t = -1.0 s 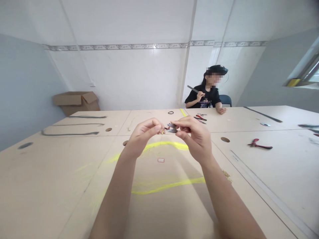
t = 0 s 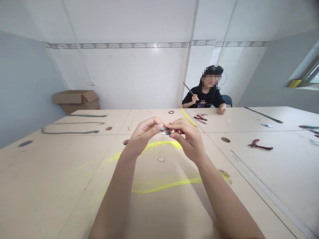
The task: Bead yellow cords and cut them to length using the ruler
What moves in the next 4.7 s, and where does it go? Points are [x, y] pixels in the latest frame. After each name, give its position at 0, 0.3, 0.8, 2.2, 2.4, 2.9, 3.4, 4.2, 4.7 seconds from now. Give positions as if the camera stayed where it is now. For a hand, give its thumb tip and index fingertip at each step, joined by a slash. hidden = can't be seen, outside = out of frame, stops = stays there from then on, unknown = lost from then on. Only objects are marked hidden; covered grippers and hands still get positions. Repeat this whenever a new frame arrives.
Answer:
thread snips: [166, 131] [166, 131] [166, 131] [175, 130] [175, 129] [180, 127] [178, 128] [181, 127] [184, 131]
thin yellow beaded cord: [161, 131] [161, 131] [161, 130] [167, 131] [166, 131] [168, 128] [167, 129] [169, 131] [174, 133]
left hand: [163, 125]/[163, 133] [163, 125]/[163, 132] [163, 125]/[162, 132] [169, 128]/[165, 136] [168, 126]/[164, 135] [166, 124]/[163, 132] [166, 126]/[163, 133] [168, 127]/[164, 135] [175, 131]/[170, 139]
right hand: [169, 133]/[165, 129] [169, 133]/[165, 129] [169, 133]/[165, 129] [167, 131]/[170, 134] [166, 131]/[169, 133] [171, 126]/[171, 129] [168, 128]/[170, 132] [173, 129]/[174, 132] [173, 133]/[175, 136]

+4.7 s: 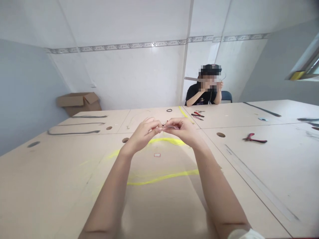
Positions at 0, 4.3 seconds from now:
thin yellow beaded cord: [162, 129] [175, 141]
left hand: [163, 127]/[159, 134] [159, 145]/[157, 144]

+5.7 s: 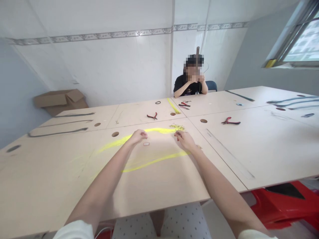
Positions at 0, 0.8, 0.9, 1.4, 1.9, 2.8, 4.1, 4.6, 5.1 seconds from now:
thread snips: [178, 135] [172, 138] [172, 138] [173, 138] [166, 122] [143, 99] [147, 100] [147, 103] [149, 98]
thin yellow beaded cord: hidden hidden hidden [148, 140] [151, 128] [134, 109] [137, 107] stops
left hand: [149, 136]/[148, 136] [145, 136]/[143, 134] [148, 139]/[145, 138] [152, 137]/[150, 138] [152, 127]/[151, 128] [134, 106]/[129, 106] [136, 106]/[136, 111] stops
right hand: [175, 133]/[176, 138] [169, 138]/[170, 142] [169, 138]/[170, 142] [170, 138]/[170, 141] [159, 121]/[156, 124] [135, 105]/[138, 109] [136, 104]/[141, 110] [136, 107]/[140, 111] [137, 102]/[141, 107]

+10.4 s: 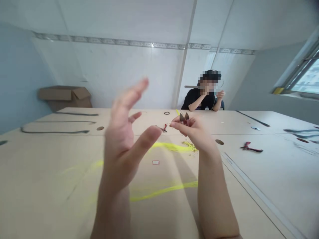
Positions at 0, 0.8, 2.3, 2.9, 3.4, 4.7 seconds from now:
thread snips: [184, 119] [182, 120] hidden [205, 126] [199, 132] [187, 137]
clear plastic ruler: [257, 189] [257, 189] [247, 175] [203, 126] [201, 129] [193, 138]
thin yellow beaded cord: [169, 125] [165, 126] [157, 131] [160, 138] [162, 144] [164, 139]
left hand: [165, 122]/[154, 94] [162, 121]/[163, 128] [159, 128]/[156, 133] [160, 135]/[154, 139] [162, 139]/[158, 142] [165, 136]/[160, 140]
right hand: [170, 123]/[173, 127] [166, 122]/[170, 130] [227, 149]/[233, 157] [188, 126]/[201, 132] [181, 132]/[195, 135] [173, 141]/[185, 141]

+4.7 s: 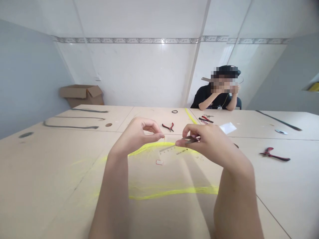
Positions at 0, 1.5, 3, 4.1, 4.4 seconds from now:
thread snips: [191, 139] [202, 133] [206, 117] [187, 118] [199, 125]
clear plastic ruler: [198, 139] [209, 132] [213, 120] [188, 126] [202, 130]
thin yellow beaded cord: [164, 139] [167, 142] [166, 141] [163, 132] [164, 137]
left hand: [166, 136]/[160, 140] [167, 138]/[161, 140] [168, 135]/[163, 140] [167, 125]/[162, 133] [166, 133]/[160, 137]
right hand: [174, 142]/[189, 142] [181, 133]/[196, 132] [193, 133]/[187, 126] [183, 122]/[182, 122] [181, 130]/[198, 129]

